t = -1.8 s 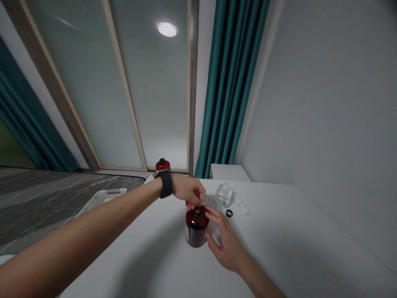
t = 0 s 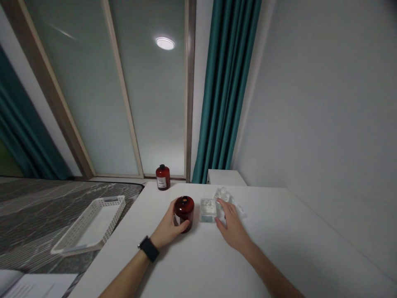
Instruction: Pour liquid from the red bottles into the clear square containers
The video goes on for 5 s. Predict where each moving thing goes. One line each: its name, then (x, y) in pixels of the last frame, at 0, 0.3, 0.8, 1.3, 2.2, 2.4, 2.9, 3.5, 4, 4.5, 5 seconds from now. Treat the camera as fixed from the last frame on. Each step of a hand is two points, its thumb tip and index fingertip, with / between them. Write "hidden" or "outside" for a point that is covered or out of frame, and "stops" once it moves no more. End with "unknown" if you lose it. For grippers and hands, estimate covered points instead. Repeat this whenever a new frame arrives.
open red bottle with white label: (184, 214) (185, 214) (185, 214) (185, 214) (188, 212) (187, 213) (183, 211) (187, 219) stops
clear square container: (208, 210) (208, 210) (209, 213) (206, 217) (205, 215) (205, 216) (207, 215) (206, 220) (205, 220) stops
left hand: (189, 220)/(183, 197) (190, 222)/(185, 199) (190, 223)/(186, 199) (190, 222)/(186, 200) (195, 222)/(187, 201) (195, 221)/(188, 201) (188, 222)/(185, 199) (183, 236)/(188, 206) (187, 237)/(189, 206) stops
right hand: (218, 217)/(215, 199) (211, 213)/(211, 197) (207, 220)/(209, 201) (201, 230)/(208, 206) (201, 231)/(210, 208) (200, 231)/(210, 209) (203, 227)/(211, 212) (204, 235)/(211, 211) (203, 236)/(210, 208) (206, 240)/(210, 211) (207, 237)/(213, 204)

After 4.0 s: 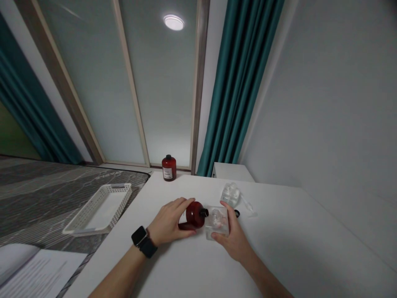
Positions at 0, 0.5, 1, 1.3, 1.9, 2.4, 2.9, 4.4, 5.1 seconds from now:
clear square container: (217, 222) (217, 225) (217, 223) (218, 223) (218, 219) (221, 217) (222, 214) stops
right hand: (211, 234)/(218, 204) (213, 237)/(218, 207) (214, 234)/(221, 201) (215, 234)/(222, 200) (214, 231)/(220, 197) (216, 227)/(219, 192) (217, 225)/(217, 190) (216, 224)/(216, 187) (216, 226)/(215, 187)

